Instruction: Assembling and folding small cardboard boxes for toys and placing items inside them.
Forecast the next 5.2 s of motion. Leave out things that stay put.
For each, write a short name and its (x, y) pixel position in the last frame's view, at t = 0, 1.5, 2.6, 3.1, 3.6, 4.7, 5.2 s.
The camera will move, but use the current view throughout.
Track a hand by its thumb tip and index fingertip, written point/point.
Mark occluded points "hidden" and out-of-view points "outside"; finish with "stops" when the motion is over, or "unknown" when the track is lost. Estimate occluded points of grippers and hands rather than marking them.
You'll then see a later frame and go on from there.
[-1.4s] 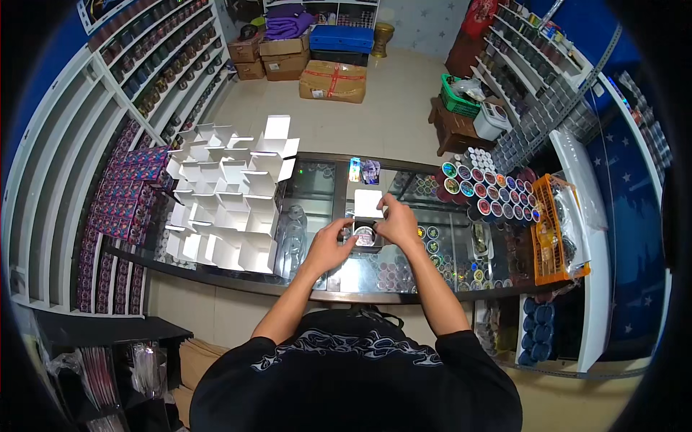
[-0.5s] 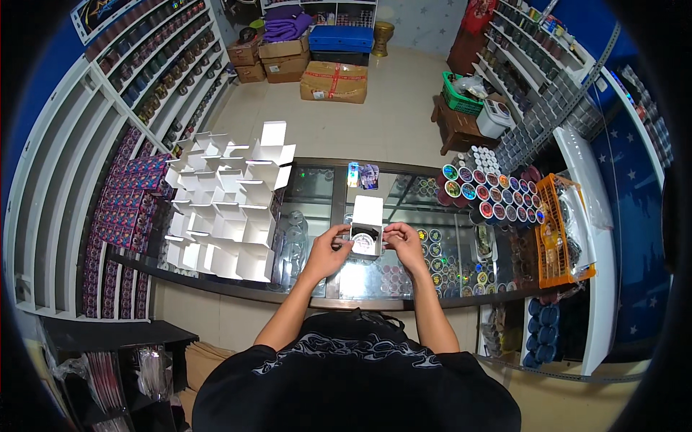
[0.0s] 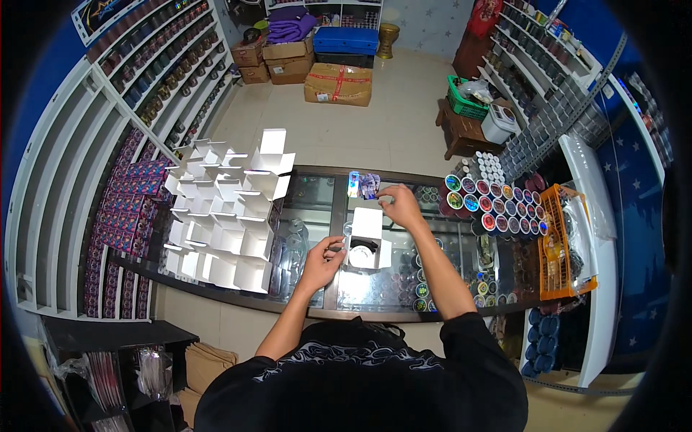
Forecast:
purple printed card: (370, 188) (380, 185) (362, 267) (366, 263) (364, 256) stops
left hand: (344, 253)/(342, 237) (333, 250)/(334, 241) (359, 278)/(354, 247) (357, 273)/(357, 247) (357, 266)/(358, 244) unknown
right hand: (383, 201)/(382, 194) (401, 193)/(398, 184) (375, 278)/(377, 252) (374, 273)/(376, 250) (370, 267)/(373, 246) (375, 248)/(372, 245) (378, 247)/(376, 241)

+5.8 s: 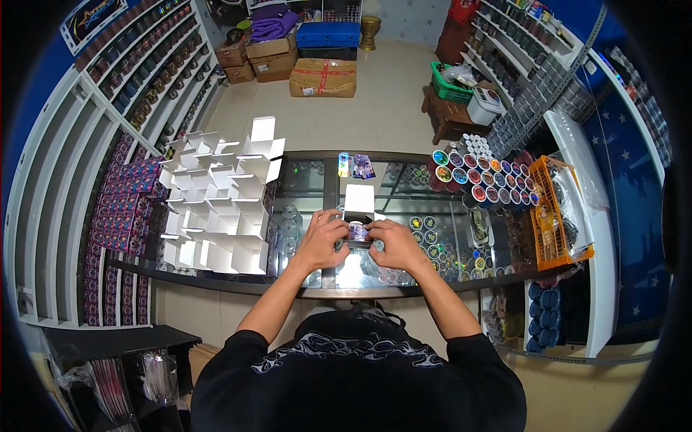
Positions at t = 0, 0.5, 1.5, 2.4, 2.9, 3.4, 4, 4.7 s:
left hand: (345, 245)/(345, 237) (347, 244)/(347, 238) (334, 230)/(337, 214) (330, 231)/(330, 222) (440, 241)/(441, 235) (457, 245)/(457, 241) (486, 234)/(486, 230) (517, 236)/(517, 232)
right hand: (374, 248)/(370, 239) (373, 249)/(370, 240) (379, 240)/(380, 218) (420, 236)/(422, 227) (502, 229)/(502, 224) (515, 235)/(516, 230) (553, 226)/(554, 221) (570, 155)/(566, 150)

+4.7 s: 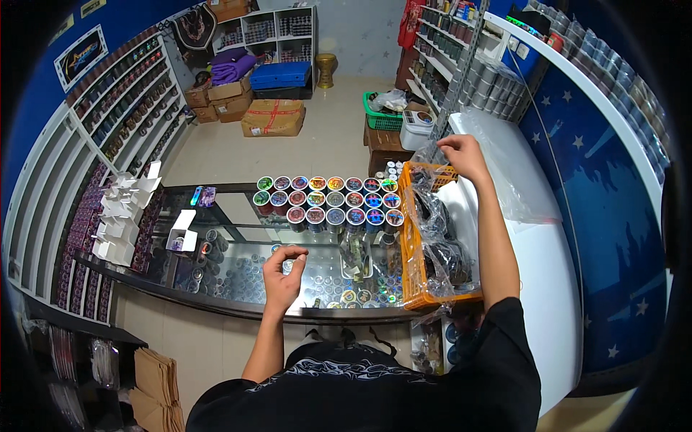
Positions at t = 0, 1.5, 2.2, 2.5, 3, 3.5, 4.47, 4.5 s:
round black printed keychain: hidden (431, 187) (343, 240) (299, 238) (248, 238) (238, 243) (180, 248) (177, 247)
left hand: (302, 257)/(304, 252) (353, 253)/(355, 241) (316, 248)/(318, 240) (262, 242)/(263, 234) (213, 238)/(214, 231) (225, 244)/(228, 233) (174, 256)/(178, 237) (170, 256)/(174, 237)
right hand: (444, 150)/(439, 145) (444, 191)/(443, 184) (357, 243)/(355, 238) (311, 242)/(310, 238) (258, 242)/(258, 237) (246, 238)/(245, 230) (188, 251)/(190, 251) (183, 251)/(186, 251)

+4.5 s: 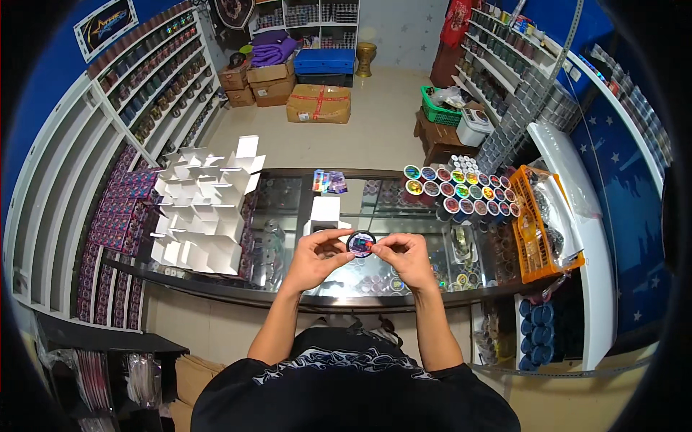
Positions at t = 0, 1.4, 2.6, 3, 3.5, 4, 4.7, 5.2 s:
round black printed keychain: (361, 244) (335, 249) (298, 225) (293, 218) (299, 213) (298, 213) (299, 207) (307, 211)
left hand: (352, 257)/(353, 232) (322, 253)/(323, 244) (298, 244)/(299, 238) (293, 236)/(294, 229) (297, 233)/(298, 225) (301, 231)/(303, 225) (298, 224)/(301, 216) (294, 216)/(295, 205)
right hand: (374, 248)/(374, 247) (361, 252)/(358, 248) (309, 183)/(310, 185) (302, 179)/(303, 182) (305, 175)/(306, 178) (301, 188)/(304, 182) (319, 204)/(317, 198) (323, 213)/(323, 210)

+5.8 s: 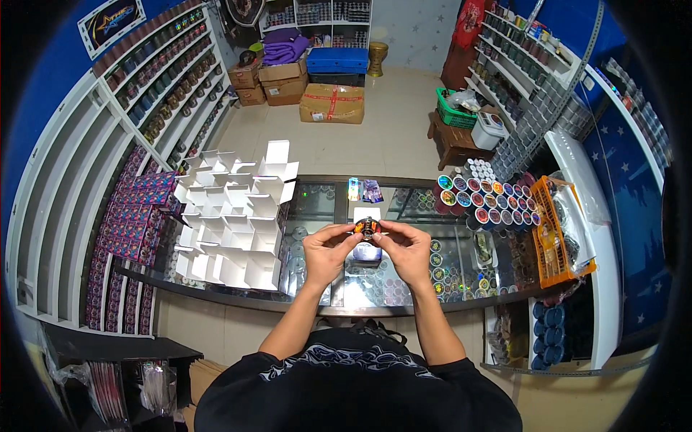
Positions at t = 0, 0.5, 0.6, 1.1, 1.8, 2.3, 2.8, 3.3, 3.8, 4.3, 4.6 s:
round black printed keychain: (367, 229) (368, 238) (368, 242) (365, 252) (363, 252) (364, 252) (365, 252) (365, 252) hidden hidden hidden
left hand: (357, 236)/(355, 225) (360, 243)/(357, 234) (360, 249)/(358, 237) (357, 256)/(356, 248) (357, 254)/(357, 246) (360, 248)/(359, 242) (347, 250)/(344, 245) (349, 243)/(350, 237) (359, 249)/(355, 235) stops
right hand: (377, 236)/(379, 222) (375, 241)/(377, 231) (375, 247)/(376, 237) (373, 256)/(373, 248) (372, 254)/(371, 250) (372, 251)/(372, 244) (389, 254)/(390, 250) (389, 245)/(387, 244) (378, 248)/(380, 240) (377, 251)/(379, 241) (378, 251)/(382, 237)

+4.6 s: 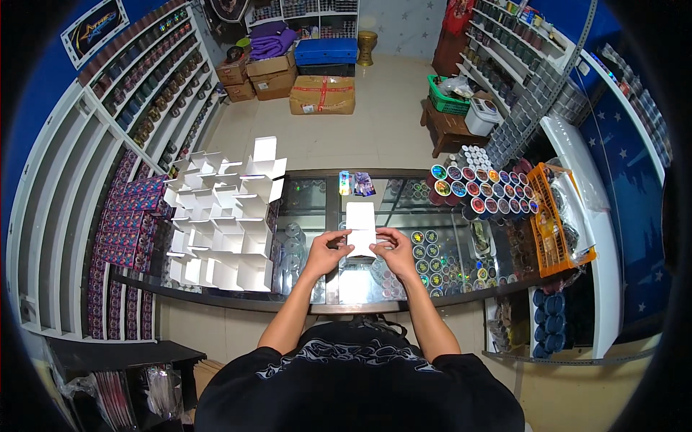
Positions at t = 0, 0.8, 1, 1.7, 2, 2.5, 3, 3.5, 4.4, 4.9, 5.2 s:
left hand: (353, 248)/(351, 232) (349, 241)/(344, 237) (350, 242)/(344, 238) (342, 232)/(339, 232) (344, 232)/(341, 233) (349, 231)/(345, 233) (348, 233)/(345, 234) (346, 238)/(343, 233) (348, 249)/(346, 237) (347, 245)/(344, 239) (349, 241)/(345, 233)

